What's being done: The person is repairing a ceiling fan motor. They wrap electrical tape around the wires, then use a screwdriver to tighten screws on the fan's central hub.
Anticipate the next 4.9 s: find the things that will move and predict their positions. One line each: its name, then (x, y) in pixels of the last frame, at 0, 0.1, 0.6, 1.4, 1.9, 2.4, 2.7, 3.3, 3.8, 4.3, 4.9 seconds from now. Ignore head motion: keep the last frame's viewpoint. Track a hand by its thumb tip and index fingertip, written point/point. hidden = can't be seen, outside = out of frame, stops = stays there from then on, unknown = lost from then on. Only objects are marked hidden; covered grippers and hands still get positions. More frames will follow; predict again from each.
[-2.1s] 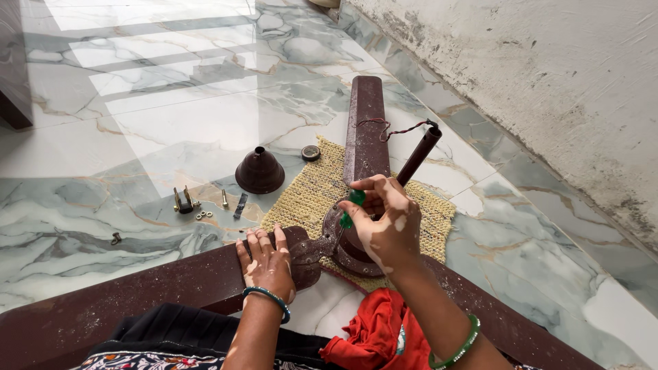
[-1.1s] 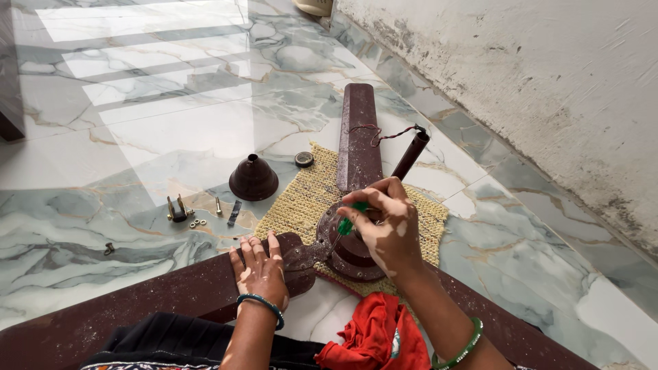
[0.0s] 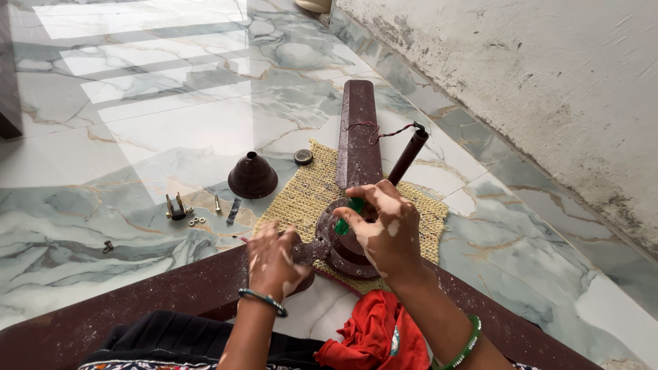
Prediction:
left hand: (310, 273)/(293, 226) (329, 246)/(321, 214) (335, 227)/(335, 205) (310, 298)/(283, 221) (283, 296)/(277, 228) (283, 301)/(277, 228) (286, 295)/(277, 227) (284, 290)/(277, 226) (284, 287)/(277, 226) (283, 288)/(278, 226) (287, 291)/(278, 225)
right hand: (337, 211)/(349, 191) (337, 212)/(352, 193) (335, 213)/(340, 197) (340, 214)/(358, 195) (334, 213)/(353, 202) (331, 216)/(341, 199) (335, 214)/(353, 200) (346, 221)/(337, 206) (346, 212)/(341, 194) (340, 213)/(343, 197) (350, 221)/(341, 209)

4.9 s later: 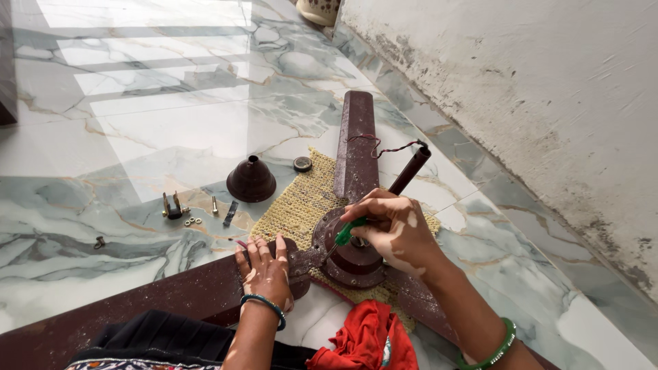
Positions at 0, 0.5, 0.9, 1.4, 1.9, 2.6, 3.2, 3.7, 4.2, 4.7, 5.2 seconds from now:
green-handled screwdriver: (343, 236) (342, 237) (341, 236) (347, 236) (340, 224) (336, 231) (340, 230) (333, 226) stops
left hand: (280, 300)/(274, 232) (279, 298)/(274, 232) (279, 300)/(274, 233) (280, 304)/(274, 231) (337, 242)/(337, 219) (337, 243)/(333, 224) (337, 246)/(336, 226) (332, 243)/(330, 224) (336, 242)/(335, 223) (331, 243)/(332, 223) (330, 241)/(332, 225)
right hand: (352, 232)/(345, 220) (341, 224)/(352, 206) (343, 224)/(346, 210) (356, 236)/(343, 225) (334, 232)/(343, 210) (341, 230)/(332, 210) (338, 227)/(344, 210) (326, 236)/(331, 213) (338, 226)/(333, 212) (336, 221)/(345, 208) (334, 224)/(340, 204)

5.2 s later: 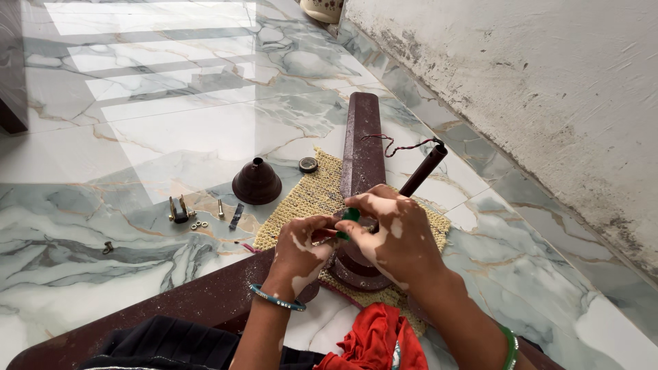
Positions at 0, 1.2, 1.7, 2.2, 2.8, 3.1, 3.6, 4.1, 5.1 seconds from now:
right hand: (343, 225)/(349, 204) (342, 225)/(341, 212) (349, 222)/(339, 211) (353, 219)/(345, 208) (350, 222)/(339, 209) (341, 225)/(347, 206) (351, 221)/(345, 201) (357, 217)/(351, 206) (351, 223)/(357, 203)

